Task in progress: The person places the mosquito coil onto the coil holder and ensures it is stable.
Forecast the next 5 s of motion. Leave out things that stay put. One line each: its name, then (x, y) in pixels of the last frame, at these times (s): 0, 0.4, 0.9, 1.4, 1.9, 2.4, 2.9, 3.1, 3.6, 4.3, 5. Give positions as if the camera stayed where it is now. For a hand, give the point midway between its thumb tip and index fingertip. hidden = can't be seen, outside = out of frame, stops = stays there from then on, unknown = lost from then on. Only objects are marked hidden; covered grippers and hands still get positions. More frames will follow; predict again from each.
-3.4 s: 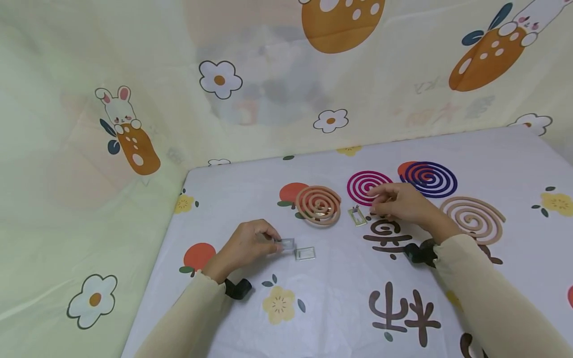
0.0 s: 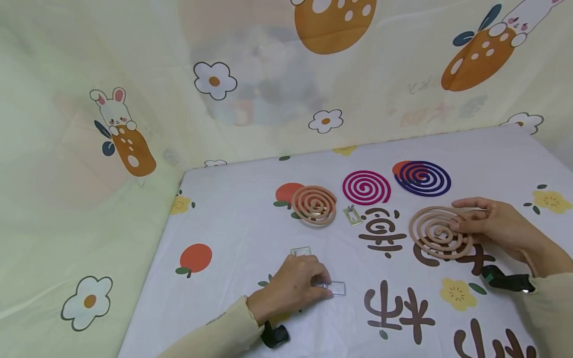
tan mosquito coil: (441, 233) (425, 239) (409, 239) (387, 244) (372, 245) (359, 249) (347, 257) (344, 259) (341, 267) (338, 271) (339, 275)
left hand: (340, 287) (343, 284) (354, 253) (365, 241) (360, 241) (346, 245) (335, 254) (332, 255) (324, 267) (329, 295) (341, 300)
right hand: (452, 215) (438, 220) (426, 221) (404, 224) (388, 227) (375, 234) (363, 241) (360, 243) (356, 249) (354, 251) (354, 254)

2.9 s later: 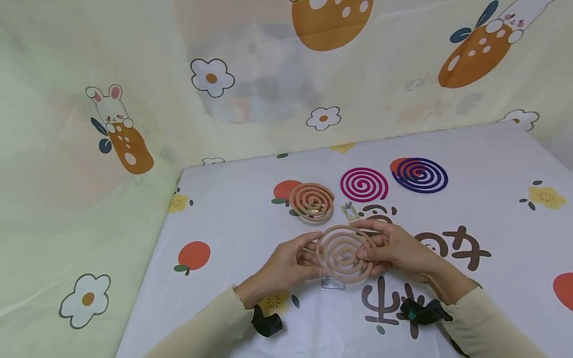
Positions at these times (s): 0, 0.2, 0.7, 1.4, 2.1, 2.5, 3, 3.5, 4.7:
tan mosquito coil: (345, 254) (342, 256) (338, 264) (336, 268) stops
left hand: (333, 250) (330, 252) (322, 263) (327, 291) (339, 297) (344, 299) (348, 306) (348, 302) (341, 298)
right hand: (361, 238) (357, 239) (354, 246) (352, 247) (352, 250) (351, 251) (352, 251) (352, 250) (346, 251)

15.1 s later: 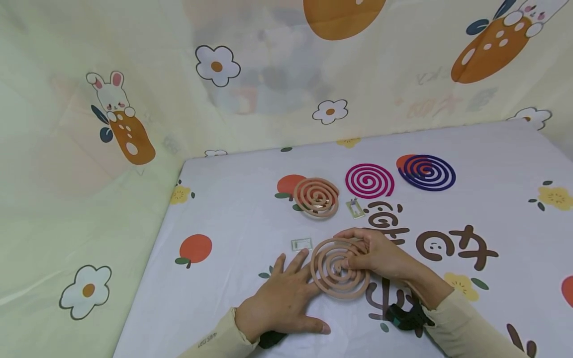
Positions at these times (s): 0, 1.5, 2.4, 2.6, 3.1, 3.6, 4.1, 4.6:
left hand: (343, 295) (332, 284) (334, 267) (337, 267) (342, 269) stops
right hand: (345, 248) (345, 248) (351, 248) (357, 251) (358, 260) (364, 213) (358, 200) (357, 203)

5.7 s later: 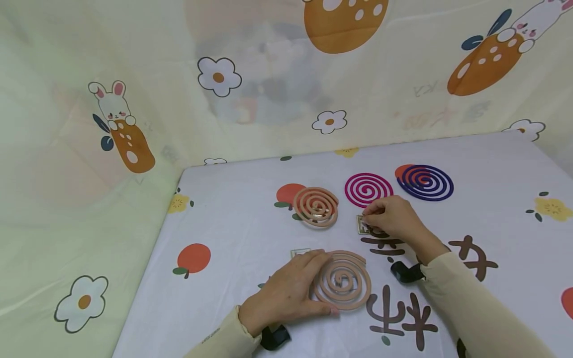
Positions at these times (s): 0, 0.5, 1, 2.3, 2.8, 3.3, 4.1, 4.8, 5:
brass-colored metal coil holder: (365, 225) (387, 236) (406, 249) (416, 253) stops
right hand: (369, 218) (391, 229) (409, 241) (414, 229) (390, 218) (384, 194) (380, 198) (393, 188) (392, 188)

